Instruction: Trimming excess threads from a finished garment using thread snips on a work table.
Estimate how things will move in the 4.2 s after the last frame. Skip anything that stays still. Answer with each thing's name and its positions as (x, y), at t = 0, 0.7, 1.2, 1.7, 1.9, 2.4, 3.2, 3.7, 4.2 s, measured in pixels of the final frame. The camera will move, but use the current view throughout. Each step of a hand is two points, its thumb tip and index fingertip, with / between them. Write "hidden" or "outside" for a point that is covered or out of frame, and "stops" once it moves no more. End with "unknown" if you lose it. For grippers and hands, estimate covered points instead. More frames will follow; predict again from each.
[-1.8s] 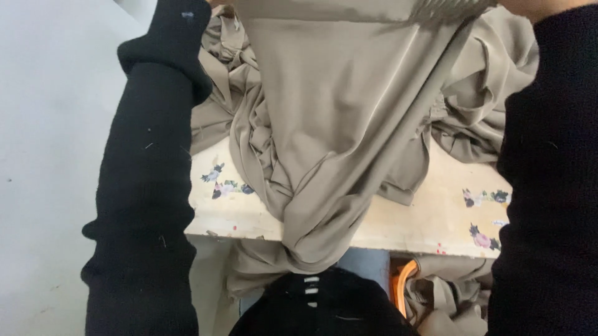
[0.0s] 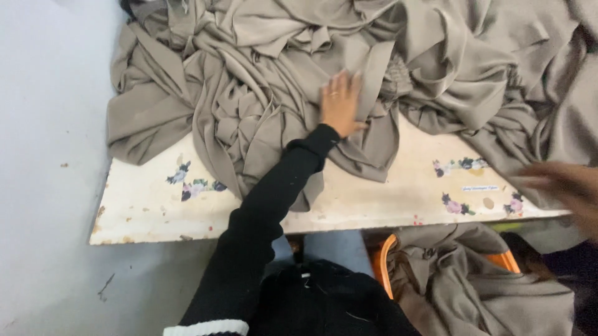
taupe satin garment: (327, 75) (406, 66) (462, 210) (351, 109) (279, 71) (297, 72) (284, 87) (310, 79) (291, 51)
black and teal thread snips: hidden hidden hidden hidden hidden (365, 103) (390, 86) hidden hidden
left hand: (363, 128)/(357, 74) (442, 246)/(471, 235) (371, 194)/(379, 189) (272, 175)/(265, 181) (195, 157)/(185, 158) (248, 160)/(250, 151) (268, 146)/(262, 123) (238, 177)/(232, 187) (193, 36)/outside
right hand: (551, 175)/(519, 161) (394, 88)/(414, 68) unknown

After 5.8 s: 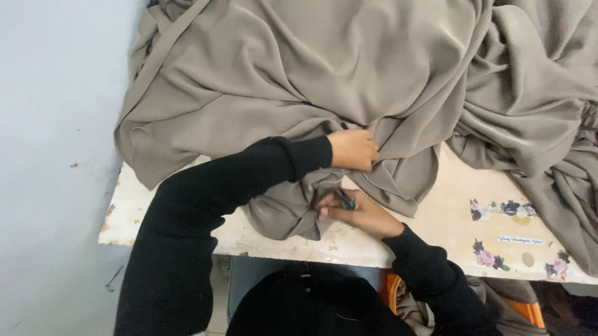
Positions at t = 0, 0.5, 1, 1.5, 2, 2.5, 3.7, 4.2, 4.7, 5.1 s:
taupe satin garment: (318, 84) (296, 38) (351, 135) (329, 132) (325, 127) (317, 103) (322, 114) (319, 112) (317, 107) (318, 113)
black and teal thread snips: (347, 201) (390, 173) (430, 147) (468, 123) (489, 125) (375, 108) hidden (381, 117) (426, 87) (407, 103)
right hand: (318, 210)/(317, 206) (295, 152)/(282, 135) unknown

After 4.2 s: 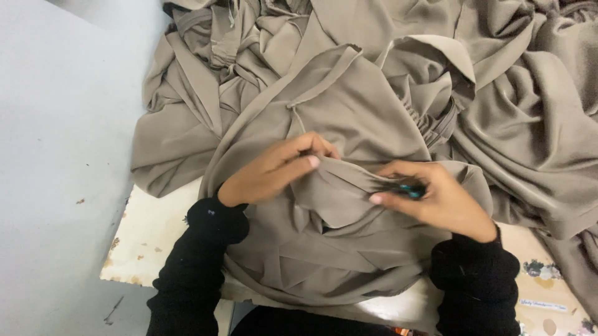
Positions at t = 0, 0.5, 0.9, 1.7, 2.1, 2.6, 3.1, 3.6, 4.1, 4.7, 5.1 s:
taupe satin garment: (341, 182) (340, 179) (340, 181) (337, 181) (338, 178) (341, 179) (340, 168) (331, 155) (328, 154) (322, 154) (320, 156)
black and teal thread snips: (407, 190) (460, 166) (438, 182) (463, 182) (465, 179) (467, 176) (433, 167) (366, 194) (359, 195) (353, 197) (352, 200)
left hand: (317, 161)/(331, 170) (332, 149)/(292, 156) (314, 139)/(325, 138) (324, 170)/(325, 165) (310, 135)/(308, 147) (296, 129)/(306, 123) (332, 166)/(321, 168) (333, 192)/(335, 171) (329, 201)/(337, 174) stops
right hand: (373, 203)/(369, 182) (428, 164)/(434, 179) (403, 187)/(413, 188) (418, 167)/(429, 163) (433, 178)/(432, 156) (434, 176)/(433, 171) (411, 174)/(412, 166) (364, 198)/(365, 186) (363, 199)/(363, 188) (367, 194)/(361, 192) (376, 201)/(361, 195)

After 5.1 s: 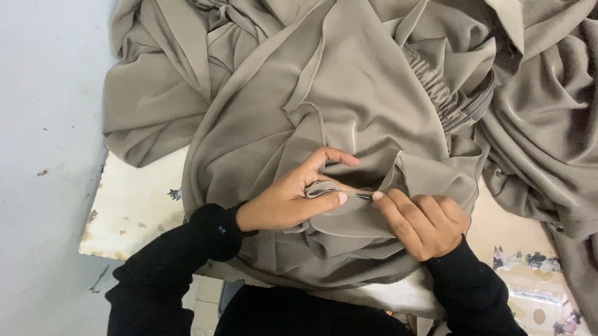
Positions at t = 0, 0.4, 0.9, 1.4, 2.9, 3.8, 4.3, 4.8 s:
black and teal thread snips: (365, 196) (361, 198) (401, 195) (383, 199) (375, 199) (423, 195) (400, 205) (386, 206)
right hand: (395, 200)/(377, 191) (386, 207)/(375, 195) (400, 196)/(404, 184) (388, 203)/(390, 188) (381, 199)/(383, 188) (391, 196)/(403, 173) (396, 209)/(399, 189) (396, 205)/(398, 193)

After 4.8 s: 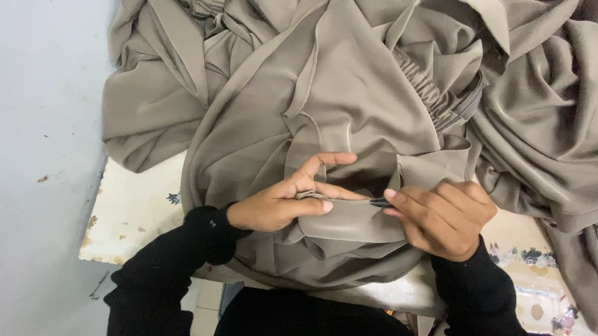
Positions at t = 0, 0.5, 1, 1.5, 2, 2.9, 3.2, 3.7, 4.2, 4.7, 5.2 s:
black and teal thread snips: (379, 203) (379, 205) (438, 177) (388, 197) (381, 195) (374, 201) (372, 201) (371, 202) (408, 209) (378, 205) (370, 203)
left hand: (331, 203)/(355, 160) (331, 206)/(355, 161) (331, 174)/(335, 143) (334, 187)/(354, 154) (331, 189)/(355, 154) (333, 202)/(357, 160) (333, 205)/(359, 160) (336, 203)/(359, 161) (337, 196)/(351, 163) (343, 200)/(356, 164) (341, 204)/(348, 154)
right hand: (389, 202)/(391, 190) (390, 205)/(391, 191) (432, 181)/(423, 168) (380, 199)/(384, 182) (391, 197)/(391, 187) (381, 205)/(382, 187) (383, 202)/(382, 188) (378, 205)/(388, 194) (407, 208)/(391, 196) (378, 207)/(382, 190) (379, 206)/(385, 194)

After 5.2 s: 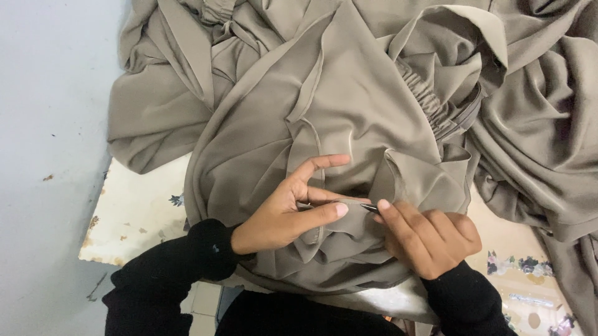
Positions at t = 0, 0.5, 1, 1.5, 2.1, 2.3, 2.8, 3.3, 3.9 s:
black and teal thread snips: (371, 208) (370, 211) (374, 209) (362, 213) (383, 214) (408, 218) (413, 213) (390, 215) (384, 214)
left hand: (343, 208)/(351, 160) (343, 212)/(354, 164) (340, 206)/(352, 160) (342, 211)/(357, 163) (341, 211)/(357, 168) (340, 208)/(336, 202) (337, 200)/(351, 165) (344, 210)/(358, 167) (344, 213)/(358, 168)
right hand: (380, 212)/(387, 200) (379, 216)/(383, 197) (382, 212)/(384, 197) (371, 216)/(378, 202) (377, 216)/(379, 198) (391, 210)/(384, 210) (397, 203)/(392, 201) (384, 215)/(392, 199) (388, 216)/(398, 199)

